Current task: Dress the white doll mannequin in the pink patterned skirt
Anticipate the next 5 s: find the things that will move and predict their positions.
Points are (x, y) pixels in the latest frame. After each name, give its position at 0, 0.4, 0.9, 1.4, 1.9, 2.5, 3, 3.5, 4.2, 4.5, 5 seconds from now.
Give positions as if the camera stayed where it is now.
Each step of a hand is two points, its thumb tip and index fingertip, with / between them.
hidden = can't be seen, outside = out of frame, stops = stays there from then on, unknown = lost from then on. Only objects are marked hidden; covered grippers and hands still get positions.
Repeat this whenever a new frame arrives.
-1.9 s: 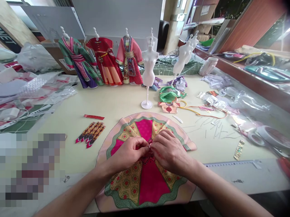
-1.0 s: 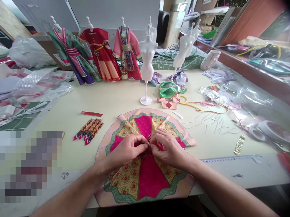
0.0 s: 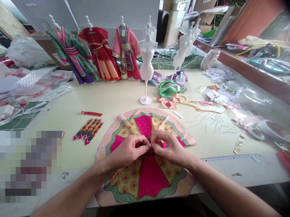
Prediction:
pink patterned doll skirt: (146, 163) (146, 163) (146, 164) (147, 164) (147, 164) (147, 165) (148, 164) (149, 164) (154, 165) (154, 165) (161, 167)
small white tape backing strip: hidden hidden hidden hidden hidden hidden (150, 146) (151, 146) (156, 145) (156, 148) hidden
left hand: (151, 147)/(150, 152) (152, 146)/(149, 151) (151, 146)/(147, 151) (151, 147)/(148, 152) (150, 147)/(147, 153) (151, 147)/(147, 153) (150, 148)/(149, 152) (146, 147)/(148, 148) (153, 148)/(154, 149) (151, 149)/(153, 150) (154, 154)/(159, 153)
right hand: (157, 146)/(156, 149) (155, 145)/(152, 148) (154, 144)/(153, 149) (156, 146)/(155, 151) (156, 147)/(155, 150) (156, 147)/(154, 150) (157, 146)/(155, 148) (155, 150)/(155, 150) (163, 146)/(161, 147) (163, 150)/(163, 151) (162, 152)/(163, 154)

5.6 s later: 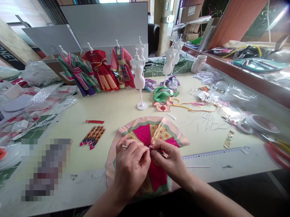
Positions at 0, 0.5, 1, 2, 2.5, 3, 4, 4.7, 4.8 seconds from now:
left hand: (146, 150)/(150, 153) (147, 146)/(148, 153) (146, 148)/(148, 153) (149, 148)/(148, 154) (148, 147)/(148, 152) (149, 152)/(151, 156) (151, 153)/(153, 155) (150, 150)/(148, 140) (150, 149)/(148, 139)

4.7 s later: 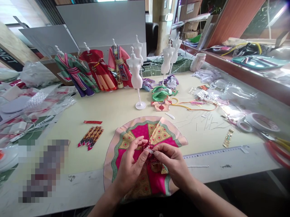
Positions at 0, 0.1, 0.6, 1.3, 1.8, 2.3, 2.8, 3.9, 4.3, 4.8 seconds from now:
pink patterned doll skirt: (149, 163) (148, 163) (142, 167) (148, 165) (148, 166) (144, 148) stops
left hand: (147, 151)/(146, 140) (147, 149)/(146, 139) (146, 148)/(154, 133) (142, 154)/(145, 158) (143, 159)/(147, 161) (143, 157)/(147, 161) (143, 157)/(146, 161) (144, 157)/(145, 162) (143, 156)/(144, 163) (144, 157)/(145, 164)
right hand: (154, 152)/(153, 155) (153, 152)/(153, 154) (150, 156)/(149, 158) (148, 158)/(152, 160) (148, 159)/(148, 162) stops

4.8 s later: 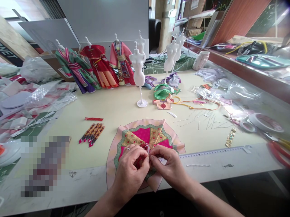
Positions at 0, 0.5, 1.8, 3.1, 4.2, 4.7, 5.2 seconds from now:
pink patterned doll skirt: (146, 146) (149, 161) (147, 147) (150, 162) (144, 157) (143, 156) (140, 160)
small white tape backing strip: (148, 151) (149, 151) hidden (150, 149) (122, 157) hidden hidden
left hand: (146, 155)/(147, 162) (146, 154)/(147, 160) (146, 156)/(149, 158) (147, 153)/(148, 159) (117, 156)/(117, 163) unknown
right hand: (152, 157)/(151, 162) (151, 155)/(152, 159) (153, 155)/(151, 160) (154, 154)/(153, 157) (156, 151)/(159, 153) (160, 150)/(162, 155) (160, 163)/(161, 166)

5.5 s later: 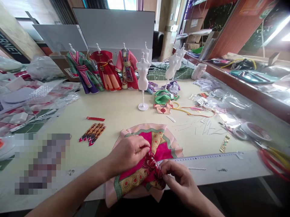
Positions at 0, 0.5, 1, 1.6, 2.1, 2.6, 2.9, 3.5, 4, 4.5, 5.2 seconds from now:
pink patterned doll skirt: (144, 166) (143, 156) (137, 164) (134, 148) (131, 155) (130, 164) (130, 164) (140, 163) (137, 177) (138, 172) (148, 159)
left hand: (147, 147)/(149, 151) (145, 172)/(145, 166) (121, 157)/(125, 154) (119, 127)/(126, 126) (134, 123)/(138, 121) (133, 131)/(140, 126) (127, 130)/(135, 124) (143, 147)/(145, 145) (144, 155)/(144, 157) (145, 145)/(150, 142) (121, 155)/(124, 157)
right hand: (163, 174)/(164, 180) (154, 178)/(144, 167) (155, 158)/(150, 157) (165, 155)/(166, 163) (110, 203)/(107, 189) (148, 136)/(150, 141) (151, 137)/(152, 142) (150, 141)/(152, 145) (156, 137)/(143, 133) (149, 144)/(149, 147) (169, 122)/(171, 124)

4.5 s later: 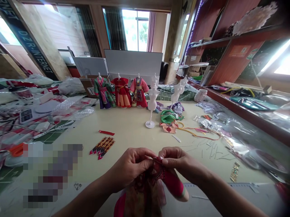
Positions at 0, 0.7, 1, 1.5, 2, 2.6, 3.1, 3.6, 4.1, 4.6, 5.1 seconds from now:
pink patterned doll skirt: (152, 187) (160, 175) (160, 171) (161, 149) (153, 122) (152, 109) (152, 108) (150, 110) (149, 113) (148, 114) (147, 115)
left hand: (157, 161)/(161, 160) (133, 170)/(135, 173) (148, 158)/(149, 148) (138, 128)/(137, 130) (144, 109)/(142, 110) (147, 95)/(146, 95) (149, 92)/(147, 93) (152, 92)/(152, 93) (154, 97)/(154, 94) stops
right hand: (161, 161)/(160, 164) (178, 142)/(179, 144) (177, 141)/(179, 142) (184, 130)/(184, 131) (171, 111)/(172, 113) (165, 97)/(166, 98) (161, 93)/(162, 96) (155, 94)/(155, 96) (153, 95)/(154, 96) (150, 97)/(151, 99) (151, 97)/(151, 98)

